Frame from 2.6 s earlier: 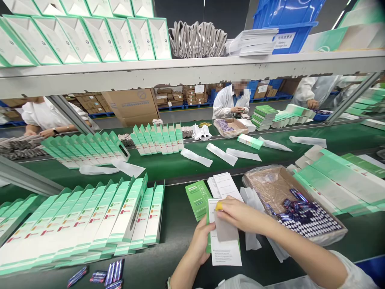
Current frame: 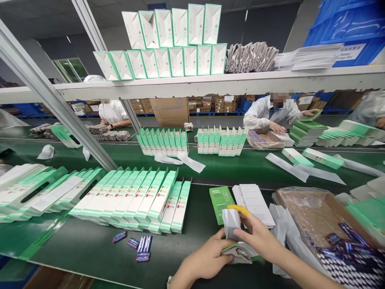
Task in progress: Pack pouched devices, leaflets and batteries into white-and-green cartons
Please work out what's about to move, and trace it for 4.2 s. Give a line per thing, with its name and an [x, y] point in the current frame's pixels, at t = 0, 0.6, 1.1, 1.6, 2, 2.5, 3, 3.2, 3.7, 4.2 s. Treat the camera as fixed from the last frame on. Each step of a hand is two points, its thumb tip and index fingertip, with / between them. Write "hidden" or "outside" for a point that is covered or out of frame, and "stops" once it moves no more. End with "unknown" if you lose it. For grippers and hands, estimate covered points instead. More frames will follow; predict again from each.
green and white leaflet set: [242, 252] [217, 234] [225, 217] [230, 234] [236, 235] [247, 191] [236, 204] [228, 232] [215, 229] hidden
device in white sleeve: [232, 223] [228, 234] [231, 215] [239, 238] [247, 239] [259, 194] [248, 201] [235, 221] [218, 226] [208, 214]
white-and-green carton: [181, 206] [181, 206] [181, 206] [184, 197] [195, 204] [218, 223] [223, 227] [219, 236] [217, 228] [208, 235]
left hand: [234, 256]/[247, 249] [223, 221]/[223, 214] [235, 232]/[221, 205] [194, 207]/[191, 191] [199, 209]/[191, 193] [208, 238]/[210, 212] [222, 239]/[216, 212] [233, 254]/[227, 222] [229, 242]/[224, 218] [215, 228]/[207, 212]
right hand: [235, 226]/[229, 206] [226, 214]/[222, 202] [225, 221]/[231, 202] [233, 214]/[230, 206] [240, 215]/[237, 207] [256, 180]/[253, 175] [236, 209]/[237, 194] [229, 240]/[226, 210] [229, 240]/[219, 231] [240, 219]/[231, 206]

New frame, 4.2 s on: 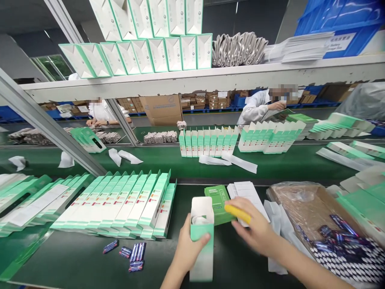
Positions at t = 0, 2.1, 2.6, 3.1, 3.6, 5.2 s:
white-and-green carton: [202, 239] [196, 244] stops
row of white-and-green cartons: [208, 142] [124, 173] [101, 200] [108, 198] [116, 197] [113, 192]
right hand: [233, 222]/[224, 209] [171, 168]/[176, 170] [155, 185]/[157, 193] [161, 190]/[164, 194] [166, 189]/[172, 185] [185, 220]/[183, 211]

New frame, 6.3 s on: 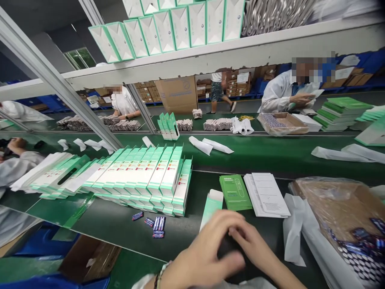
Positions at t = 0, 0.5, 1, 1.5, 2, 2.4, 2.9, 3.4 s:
device in white sleeve: hidden [206, 214] [226, 228] [227, 226] [225, 226] hidden hidden hidden
white-and-green carton: [212, 210] [210, 227] [226, 228] [227, 225] [225, 225] [224, 225] [225, 228] [226, 232]
blue battery pair: [138, 216] [138, 216] [138, 216] [140, 217] [173, 238] [226, 228] [225, 230] hidden
left hand: [233, 258]/[234, 227] [217, 231]/[205, 211] [188, 234]/[190, 225] [137, 224]/[139, 216] [166, 244]/[164, 237] [215, 237]/[225, 233] [219, 226]/[222, 215] [224, 248]/[222, 238]
right hand: [230, 228]/[225, 223] [227, 233]/[227, 211] [228, 236]/[224, 219] [228, 235]/[226, 218] [227, 236]/[226, 216] [230, 238]/[225, 215] [229, 222]/[223, 214] [234, 242]/[226, 222]

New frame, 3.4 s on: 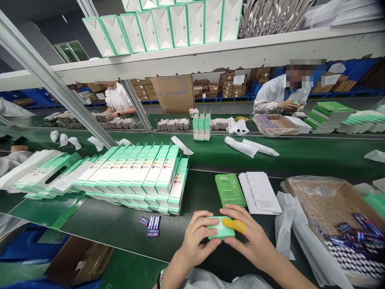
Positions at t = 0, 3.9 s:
white-and-green carton: [221, 228] [240, 124]
left hand: [218, 244]/[217, 235] [65, 249]/[54, 258]

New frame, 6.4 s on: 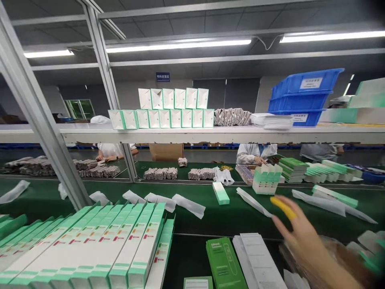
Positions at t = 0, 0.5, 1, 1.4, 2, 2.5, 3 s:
green and white leaflet set: [198, 283] [198, 283] outside outside outside stops
bundle of grey cloth pouches: [232, 117] [232, 117] [236, 115] [238, 108] [300, 73] [362, 249] [263, 288]
right hand: [277, 222]/[275, 202] [223, 119]/[225, 104] [234, 110]/[240, 107] [239, 108]/[240, 101] outside/[343, 97] outside/[356, 232] outside/[274, 270]

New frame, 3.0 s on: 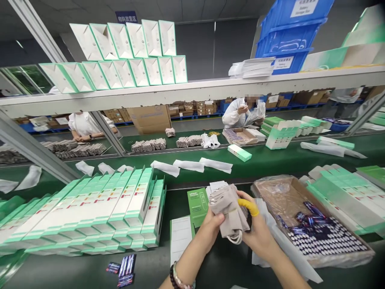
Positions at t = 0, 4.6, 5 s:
bundle of grey cloth pouches: [229, 210] [217, 224] [220, 226]
left hand: [222, 214]/[226, 197] [214, 235]/[210, 214] [223, 243]/[215, 211]

